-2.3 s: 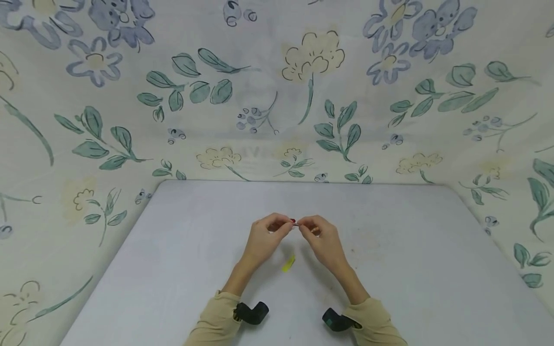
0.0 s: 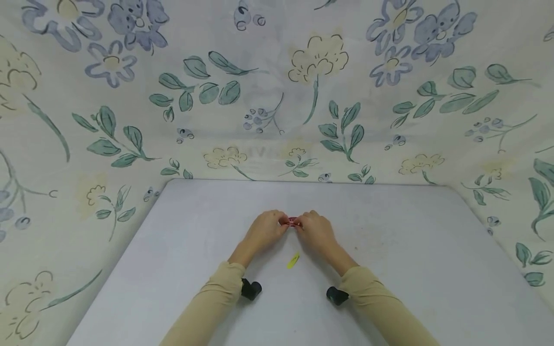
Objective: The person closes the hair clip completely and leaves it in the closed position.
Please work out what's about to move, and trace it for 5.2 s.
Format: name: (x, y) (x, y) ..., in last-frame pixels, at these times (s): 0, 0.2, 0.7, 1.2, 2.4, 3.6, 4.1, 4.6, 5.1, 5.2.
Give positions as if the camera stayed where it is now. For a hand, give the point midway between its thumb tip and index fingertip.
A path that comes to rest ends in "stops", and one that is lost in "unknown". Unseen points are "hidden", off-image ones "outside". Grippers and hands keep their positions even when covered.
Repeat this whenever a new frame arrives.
left hand: (274, 223) (275, 226) (274, 229) (273, 230) (268, 233) (276, 261) (275, 265) (273, 264) stops
right hand: (282, 225) (283, 227) (283, 230) (283, 230) (289, 233) (285, 256) stops

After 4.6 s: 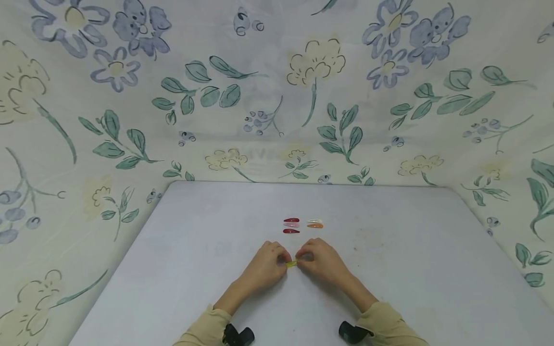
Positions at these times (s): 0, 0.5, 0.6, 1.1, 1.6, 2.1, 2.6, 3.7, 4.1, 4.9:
yellow snap hair clip: (292, 263) (291, 262) (291, 262) (296, 248) (300, 234) (304, 224) (306, 223) (310, 227) stops
left hand: (272, 264) (274, 261) (274, 260) (279, 247) (283, 232) (287, 222) (290, 221) (293, 227) stops
right hand: (284, 258) (284, 258) (285, 258) (290, 247) (293, 233) (296, 222) stops

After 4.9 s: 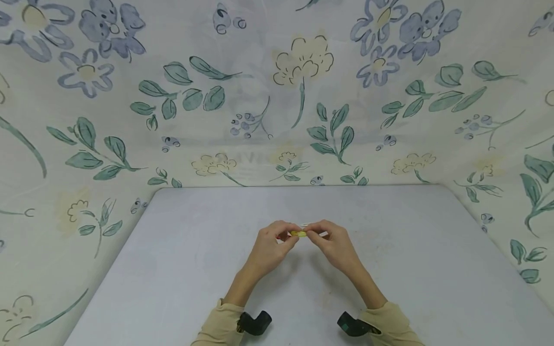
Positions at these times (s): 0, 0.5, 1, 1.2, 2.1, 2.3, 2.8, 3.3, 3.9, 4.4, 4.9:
yellow snap hair clip: (300, 234) (300, 236) (298, 233) (299, 230) (306, 205) (306, 211) (308, 224) (309, 231) (309, 234) stops
left hand: (286, 234) (284, 236) (284, 233) (284, 230) (290, 207) (291, 212) (291, 225) (290, 231) stops
right hand: (291, 231) (291, 235) (291, 231) (291, 229) (298, 205) (297, 210) (296, 223) (297, 231) stops

